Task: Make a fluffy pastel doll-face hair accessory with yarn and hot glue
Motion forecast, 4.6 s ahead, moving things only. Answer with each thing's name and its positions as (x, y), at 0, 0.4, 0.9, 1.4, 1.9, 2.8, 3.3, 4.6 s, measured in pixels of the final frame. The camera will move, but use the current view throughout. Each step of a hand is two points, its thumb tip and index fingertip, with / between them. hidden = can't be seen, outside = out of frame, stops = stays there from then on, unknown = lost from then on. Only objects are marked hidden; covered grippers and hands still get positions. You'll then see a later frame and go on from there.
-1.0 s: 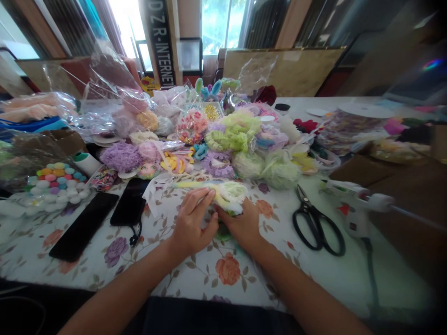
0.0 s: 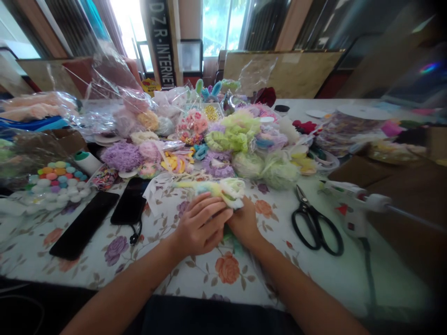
fluffy pastel doll-face accessory: (228, 192) (229, 192) (222, 191) (223, 195) (208, 191) (211, 194) (209, 196) (202, 186)
green and blue fuzzy strand: (229, 237) (229, 237) (229, 237) (224, 232) (230, 213) (182, 204) (158, 231) (159, 233)
left hand: (219, 223)/(234, 211) (223, 226)/(235, 208) (202, 197)/(204, 183) (217, 206)/(219, 191) (209, 197)/(206, 187) (188, 195)/(182, 214) (202, 194)/(204, 199) (197, 187)/(198, 189)
right hand: (217, 203)/(217, 193) (216, 202)/(216, 192) (217, 198)/(218, 189) (218, 209)/(218, 189) (232, 188)/(236, 190) (146, 224)/(142, 219) (188, 250)/(187, 242) unknown

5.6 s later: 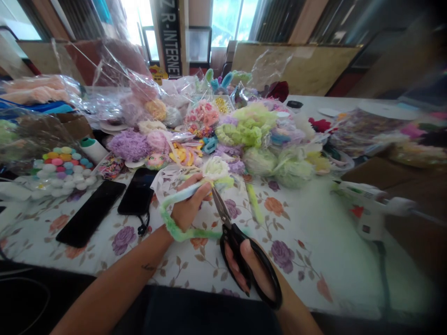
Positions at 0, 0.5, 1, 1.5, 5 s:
right hand: (241, 241)/(236, 266) (239, 239)/(237, 264) (234, 236)/(230, 261) (230, 237)/(229, 256) (245, 235)/(243, 262)

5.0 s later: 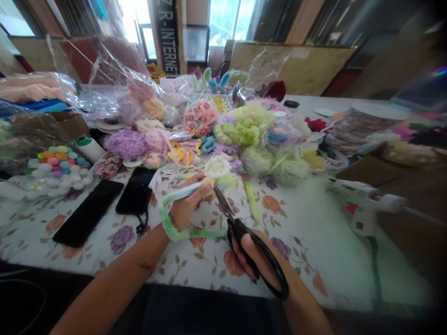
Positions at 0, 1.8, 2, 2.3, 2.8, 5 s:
black scissors: (247, 242) (253, 241) (299, 231) (304, 220) stops
green and blue fuzzy strand: (170, 228) hidden (169, 225) (171, 225) (171, 221) (215, 235)
right hand: (244, 232)/(242, 258) (247, 238)/(251, 251) (277, 222)/(286, 235) (300, 220)/(309, 226) (206, 205)/(194, 193) unknown

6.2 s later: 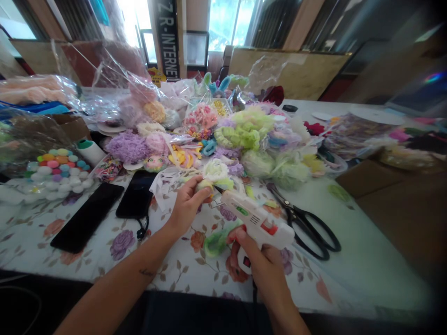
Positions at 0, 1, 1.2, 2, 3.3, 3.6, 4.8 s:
fluffy pastel doll-face accessory: (214, 179) (214, 179) (214, 179) (215, 179) (209, 182) (211, 183) (225, 193)
white hot glue gun: (258, 222) (258, 225) (259, 224) (259, 224) (364, 199) (363, 205) (363, 205)
left hand: (212, 186)/(208, 179) (212, 185)/(207, 179) (212, 186)/(208, 179) (212, 186)/(207, 179) (205, 182)/(202, 176) (208, 183)/(204, 178) (222, 195)/(223, 193)
right hand: (233, 231)/(228, 241) (235, 231)/(232, 246) (235, 230)/(233, 246) (238, 229)/(233, 247) (341, 214)/(355, 226) (332, 222)/(339, 232) (224, 206)/(227, 194)

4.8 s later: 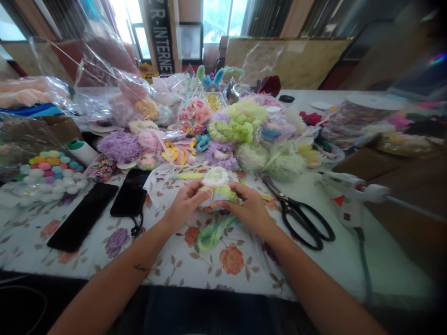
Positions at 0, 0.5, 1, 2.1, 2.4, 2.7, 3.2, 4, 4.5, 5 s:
left hand: (213, 190)/(215, 187) (212, 193)/(215, 187) (205, 185)/(215, 183) (211, 198)/(213, 184) (208, 192)/(215, 184) (188, 176)/(173, 163) (182, 169)/(174, 158) (210, 186)/(213, 190) (210, 190)/(210, 191) (212, 192)/(213, 190)

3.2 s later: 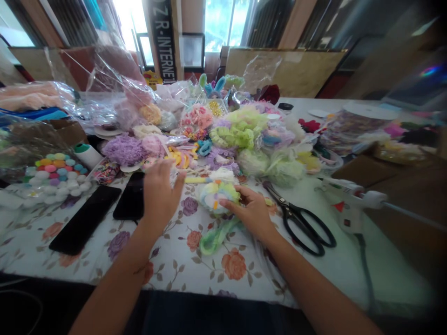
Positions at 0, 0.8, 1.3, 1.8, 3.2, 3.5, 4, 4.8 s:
fluffy pastel doll-face accessory: (219, 192) (218, 192) (217, 192) (216, 194) (215, 194) (215, 194) (223, 188) (232, 187)
left hand: (186, 173)/(178, 162) (214, 190)/(216, 194) (213, 194)/(213, 195) (215, 196)/(216, 194) (213, 197)/(214, 192) (211, 188)/(216, 190) (216, 205)/(224, 191) (226, 216)/(232, 188)
right hand: (220, 199)/(225, 191) (216, 205)/(220, 195) (215, 208)/(219, 197) (214, 210)/(219, 200) (213, 209)/(218, 198) (215, 204)/(219, 194) (219, 199)/(223, 194) (222, 198)/(231, 195)

